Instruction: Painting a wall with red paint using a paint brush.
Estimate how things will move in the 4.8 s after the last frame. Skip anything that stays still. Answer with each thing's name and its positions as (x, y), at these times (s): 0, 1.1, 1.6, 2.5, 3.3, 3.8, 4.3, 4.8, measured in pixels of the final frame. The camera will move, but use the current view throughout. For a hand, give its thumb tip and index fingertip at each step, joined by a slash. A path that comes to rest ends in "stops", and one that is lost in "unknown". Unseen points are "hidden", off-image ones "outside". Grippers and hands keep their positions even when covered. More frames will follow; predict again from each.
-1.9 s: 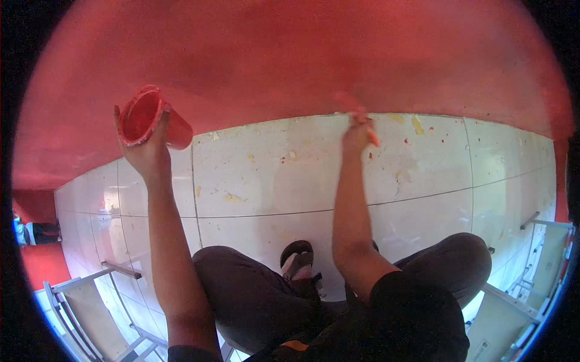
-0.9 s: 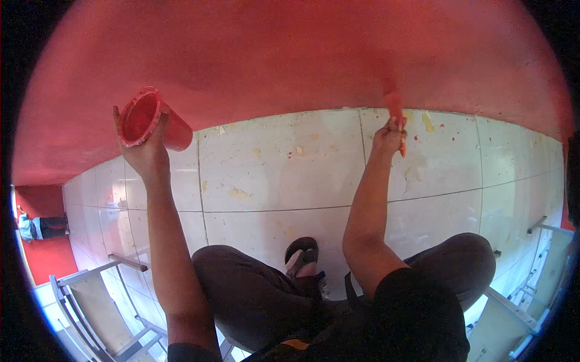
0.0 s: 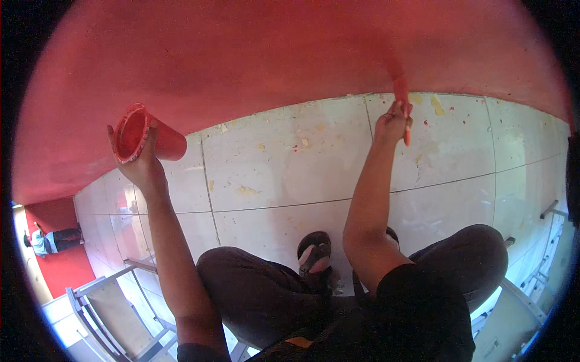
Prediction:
red plastic paint cup: (148, 137) (147, 136) (142, 141) (156, 129) (147, 133) (144, 136) (136, 142) (157, 127)
paint brush with orange handle: (403, 109) (258, 134) (365, 107) (357, 110) (294, 120) (395, 96) (345, 89) (320, 103)
left hand: (154, 122)/(117, 121) (159, 115)/(121, 118) (152, 123)/(114, 126) (166, 113)/(127, 115) (162, 114)/(122, 116) (153, 122)/(115, 125) (142, 129)/(105, 133) (156, 122)/(116, 122)
right hand: (404, 109)/(402, 107) (273, 122)/(271, 121) (367, 107)/(360, 97) (362, 104)/(358, 101) (295, 107)/(296, 108) (383, 87)/(390, 88) (342, 85)/(350, 89) (299, 97)/(309, 99)

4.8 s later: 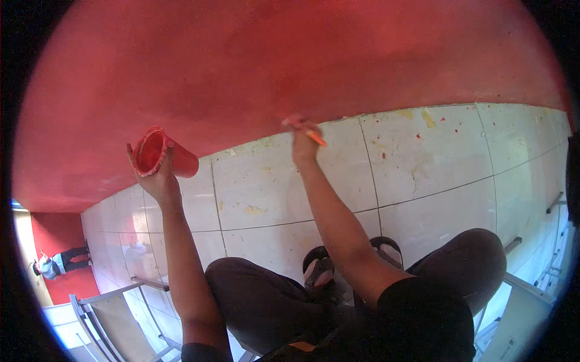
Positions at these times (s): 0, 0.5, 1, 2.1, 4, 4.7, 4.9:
red plastic paint cup: (164, 155) (152, 165) (153, 158) (148, 155) stops
paint brush with orange handle: (304, 130) (385, 117) (279, 136) (301, 132) (237, 67) (332, 33) (197, 92)
left hand: (164, 150)/(128, 148) (158, 153)/(123, 154) (159, 147)/(126, 153) (161, 141)/(120, 149) (157, 142)/(120, 153) (161, 140)/(119, 150) (158, 143)/(115, 155)
right hand: (285, 126)/(294, 127) (372, 105)/(378, 117) (279, 136)/(278, 138) (297, 143)/(298, 144) (228, 65)/(234, 66) (331, 17)/(327, 21) (199, 89)/(203, 94)

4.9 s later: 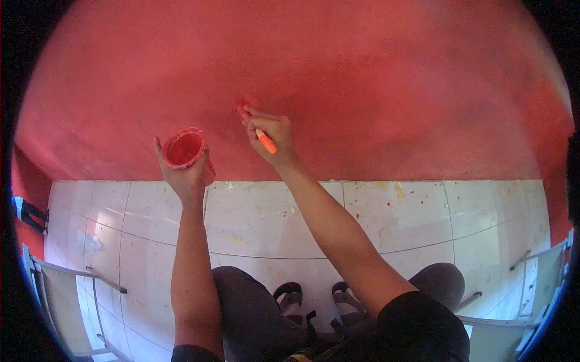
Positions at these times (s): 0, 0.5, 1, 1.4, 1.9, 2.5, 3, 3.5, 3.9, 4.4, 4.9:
red plastic paint cup: (188, 154) (185, 153) (185, 157) (192, 153) (204, 156) (289, 175) (290, 178) (301, 175) (300, 183) (292, 174) (289, 165)
paint brush with orange handle: (255, 124) (427, 135) (362, 93) (439, 69) (328, 104) (338, 104) (322, 129) (314, 146) (304, 169) (329, 130) (338, 118)
left hand: (205, 148)/(159, 139) (205, 148)/(158, 137) (203, 151)/(160, 140) (211, 150)/(165, 137) (227, 160)/(187, 134) (310, 193)/(286, 155) (310, 194)/(287, 161) (321, 192)/(297, 151) (326, 200)/(301, 156) (317, 187)/(288, 147) (318, 178)/(287, 145)
right hand: (257, 122)/(259, 127) (417, 119)/(415, 128) (342, 87)/(348, 92) (423, 64)/(423, 69) (315, 118)/(322, 109) (344, 97)/(343, 92) (318, 131)/(318, 130) (307, 160)/(307, 152) (302, 184)/(300, 173) (329, 126)/(328, 118) (345, 115)/(348, 109)

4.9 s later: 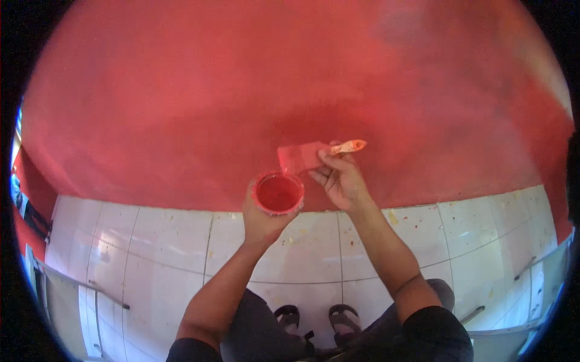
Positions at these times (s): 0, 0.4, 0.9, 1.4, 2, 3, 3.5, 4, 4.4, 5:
red plastic paint cup: (278, 195) (273, 188) (260, 194) (267, 194) (264, 191) (261, 191) (262, 190) (254, 191) (256, 191) (249, 189)
paint brush with orange handle: (319, 154) (411, 107) (286, 80) (349, 73) (458, 110) (331, 142) (434, 104) (396, 113) (332, 116) (422, 136)
left hand: (302, 205)/(277, 179) (297, 199)/(271, 175) (283, 200)/(259, 180) (287, 201)/(265, 180) (282, 199)/(259, 180) (280, 197)/(259, 179) (280, 198)/(259, 180) (272, 198)/(252, 181) (273, 198)/(255, 181) (265, 196)/(249, 181)
right hand: (324, 151)/(328, 145) (400, 100)/(411, 99) (281, 80)/(283, 77) (338, 73)/(337, 67) (449, 94)/(454, 102) (335, 142)/(336, 142) (417, 90)/(422, 96) (380, 100)/(386, 106) (327, 103)/(326, 105) (412, 123)/(413, 132)

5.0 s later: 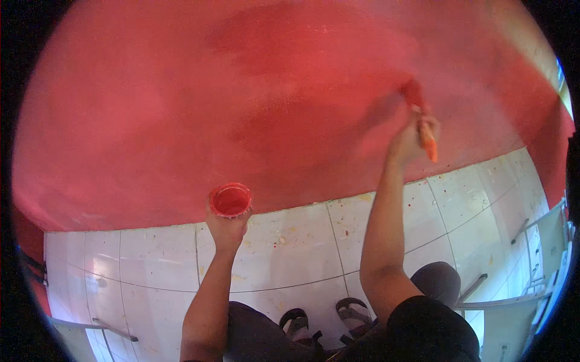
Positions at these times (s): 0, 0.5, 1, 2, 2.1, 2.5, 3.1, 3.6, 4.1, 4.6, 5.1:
red plastic paint cup: (231, 201) (227, 202) (225, 204) (221, 206) (224, 203) (223, 203) (228, 201) (168, 210) (172, 207) (176, 206) (178, 207)
paint brush with orange handle: (421, 119) (385, 126) (203, 162) (373, 57) (408, 55) (338, 32) (451, 76) (242, 149) (280, 152) (331, 78) (265, 83)
left hand: (250, 206)/(230, 192) (248, 205)/(227, 193) (244, 206)/(223, 193) (241, 208)/(217, 194) (243, 207)/(219, 193) (243, 207)/(221, 194) (244, 205)/(224, 192) (186, 205)/(161, 201) (191, 202)/(164, 199) (194, 201)/(168, 199) (199, 199)/(170, 197)
right hand: (409, 106)/(410, 115) (364, 110)/(370, 123) (208, 158)/(205, 156) (347, 43)/(358, 55) (383, 43)/(392, 55) (331, 24)/(328, 20) (431, 56)/(438, 68) (239, 144)/(238, 144) (280, 149)/(279, 151) (313, 72)/(308, 77) (263, 92)/(259, 96)

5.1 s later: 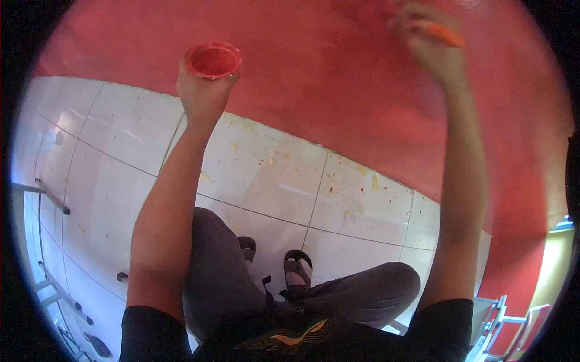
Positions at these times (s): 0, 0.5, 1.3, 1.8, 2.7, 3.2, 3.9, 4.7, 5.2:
red plastic paint cup: (213, 62) (219, 58) (229, 54) (224, 55) (223, 57) (225, 63) (225, 61) (241, 67) (238, 62)
paint brush with orange handle: (424, 25) (326, 111) (311, 125) (471, 30) (376, 108) (334, 130) (339, 135) (463, 51) (467, 67)
left hand: (245, 66)/(211, 46) (245, 65)/(210, 45) (252, 64)/(215, 43) (249, 65)/(214, 44) (247, 66)/(214, 45) (255, 70)/(222, 46) (251, 71)/(218, 48) (263, 75)/(239, 51) (264, 73)/(237, 45)
right hand: (414, 28)/(410, 27) (330, 112)/(325, 108) (310, 129)/(306, 125) (443, 11)/(437, 16) (354, 107)/(353, 106) (332, 131)/(329, 129) (336, 139)/(332, 132) (458, 76)/(457, 72) (470, 61)/(466, 58)

